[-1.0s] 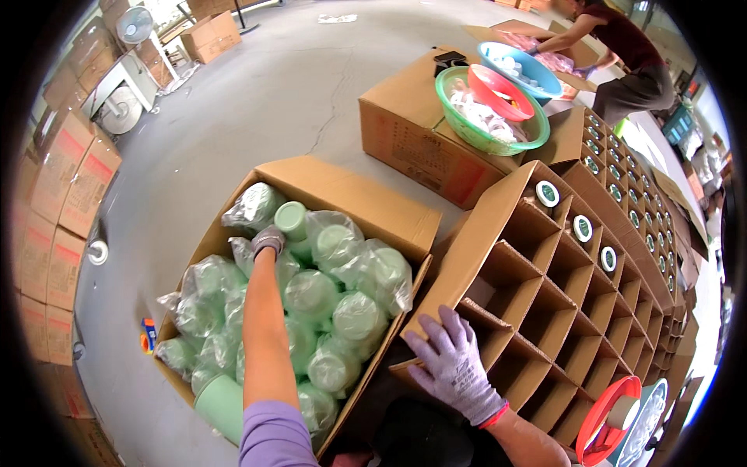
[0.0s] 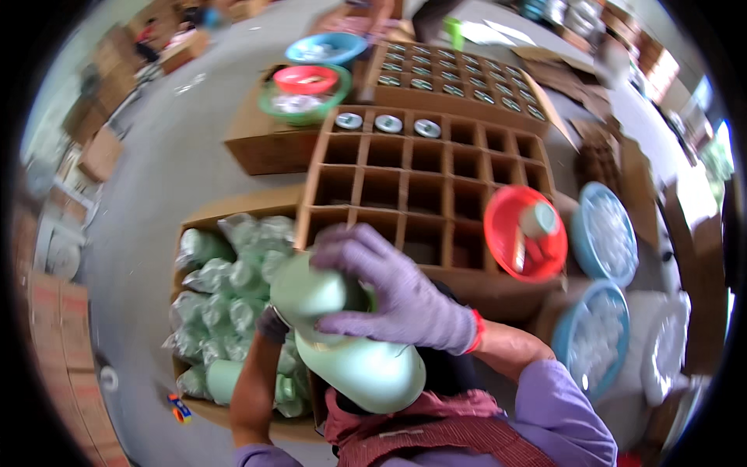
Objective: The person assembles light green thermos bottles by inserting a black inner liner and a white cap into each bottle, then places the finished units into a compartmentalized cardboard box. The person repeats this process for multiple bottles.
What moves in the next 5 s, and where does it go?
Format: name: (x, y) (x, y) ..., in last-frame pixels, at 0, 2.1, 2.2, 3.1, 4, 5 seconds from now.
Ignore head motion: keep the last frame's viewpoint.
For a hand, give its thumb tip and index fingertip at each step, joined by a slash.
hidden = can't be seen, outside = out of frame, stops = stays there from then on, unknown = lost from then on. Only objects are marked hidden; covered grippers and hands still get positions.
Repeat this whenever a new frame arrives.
light green thermos body with handle: (360, 362) (368, 275) (367, 276) (373, 269) (361, 280) (365, 276)
light green cup lid: (310, 290) (517, 226) stops
wooden-handled knife: (518, 249) (520, 257) (520, 257) (510, 339) (454, 363) (449, 358)
left hand: (299, 285)/(315, 267) (416, 329)/(420, 280) (416, 327)/(421, 280) (438, 328)/(452, 281) (435, 336)/(433, 314) (438, 331)/(422, 309)
right hand: (327, 335)/(316, 256) (517, 240)/(523, 240) (515, 241)/(521, 241) (503, 348)/(496, 333) (456, 370)/(446, 381) (451, 369)/(440, 367)

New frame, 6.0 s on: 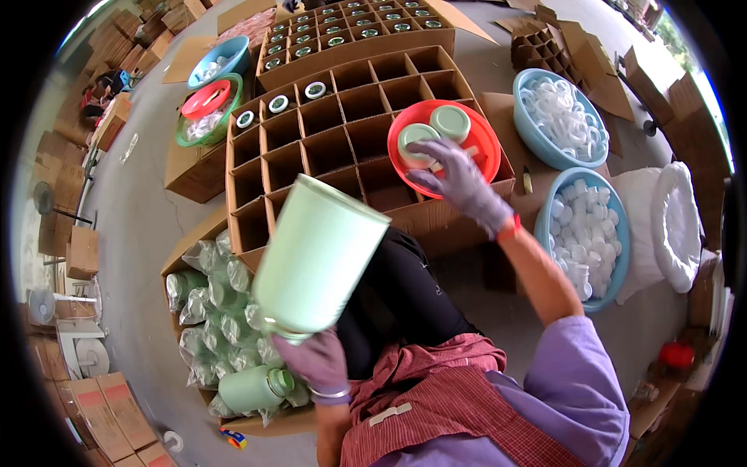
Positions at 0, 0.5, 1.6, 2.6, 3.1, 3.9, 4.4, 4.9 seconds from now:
light green thermos body with handle: (317, 259) (386, 335) (380, 324) (380, 324) (380, 324) (342, 367) (319, 351) (378, 338)
green thermos base with black center: (345, 196) (366, 298) (291, 244) (307, 176) (307, 176) (307, 176) (307, 176) (301, 183)
silvery glass thermos liner: (315, 91) (315, 91) (315, 91) (316, 81) (290, 204) (392, 355) (335, 328) (364, 312)
left hand: (286, 326)/(282, 298) (289, 315)/(307, 303) (303, 265)/(290, 223) (278, 194)/(266, 182) (256, 204)/(292, 179) (331, 379)/(316, 357) (334, 365)/(326, 346) (367, 314)/(349, 310)
right hand: (422, 176)/(415, 149) (394, 305)/(386, 286) (316, 271)/(277, 234) (317, 79)/(310, 65) (317, 268)/(293, 207) (391, 384)/(366, 335) (328, 371)/(298, 309) (331, 209)/(311, 201)

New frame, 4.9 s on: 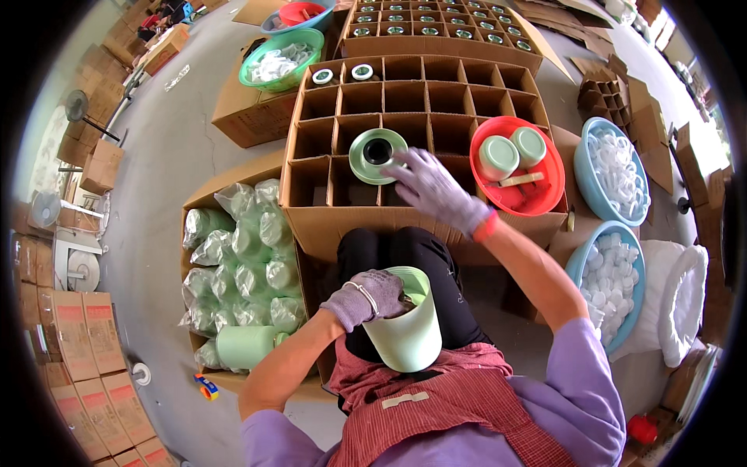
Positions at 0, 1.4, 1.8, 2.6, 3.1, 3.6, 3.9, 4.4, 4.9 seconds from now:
light green thermos body with handle: (404, 327) (416, 343) (432, 346) (427, 352) (437, 286) (426, 280) (433, 264) (389, 252) (367, 267)
green thermos base with black center: (378, 155) (409, 307) (451, 322) (461, 341) (486, 276) (481, 259) (492, 254) (426, 227) (398, 243)
left hand: (407, 301)/(388, 293) (428, 336)/(410, 295) (378, 299)/(382, 283) (410, 326)/(424, 324) (401, 283)/(408, 269) (391, 253)/(400, 244) (401, 249)/(411, 238) (330, 245)/(329, 232) (315, 251)/(323, 243)
right hand: (403, 190)/(387, 175) (389, 294)/(374, 284) (439, 330)/(412, 291) (442, 352)/(431, 317) (472, 263)/(460, 241) (487, 258)/(472, 217) (489, 222)/(473, 200) (499, 204)/(500, 187) (532, 197)/(531, 190)

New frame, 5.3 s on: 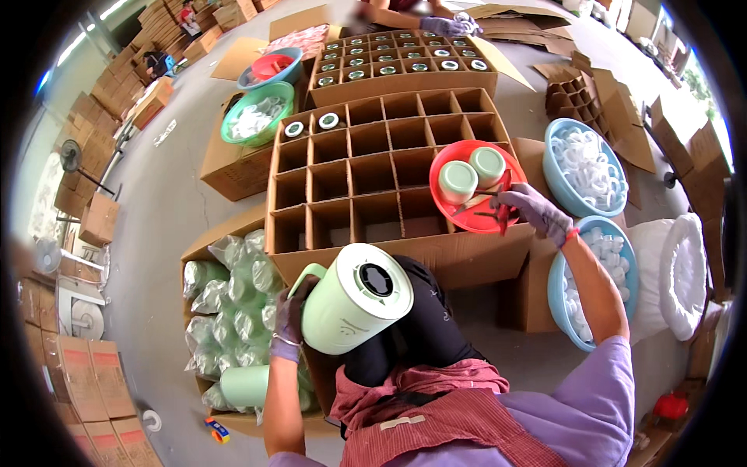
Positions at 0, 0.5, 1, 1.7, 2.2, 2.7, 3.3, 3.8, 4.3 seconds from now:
light green thermos body with handle: (350, 304) (342, 320) (370, 316) (365, 327) (351, 260) (346, 259) (340, 235) (328, 240) (393, 334)
light green cup lid: (458, 181) (458, 181) (458, 181) (458, 181) (458, 181) (458, 181) (453, 179) (396, 234) (385, 264)
green thermos base with black center: (375, 280) (377, 312) (409, 286) (335, 278) hidden hidden hidden hidden hidden
red pronged wrench tool: (502, 208) (386, 283) (415, 254) (507, 210) stops
white stopper cap: hidden hidden hidden hidden (513, 241) (423, 252) (401, 220) hidden hidden
left hand: (312, 288)/(317, 282) (330, 276)/(342, 287) (320, 313)/(319, 307) (334, 348)/(332, 317) (331, 302)/(340, 298) (338, 307)/(344, 294) (330, 280)/(338, 267) (325, 288)/(330, 274) (355, 344)/(356, 318)
right hand: (497, 205)/(494, 209) (408, 313)/(394, 309) (404, 269)/(414, 283) (574, 215)/(575, 211) (521, 257)/(526, 225) (403, 264)/(418, 222) (435, 199)/(437, 157) (394, 271)/(402, 206) (389, 264)/(363, 247)

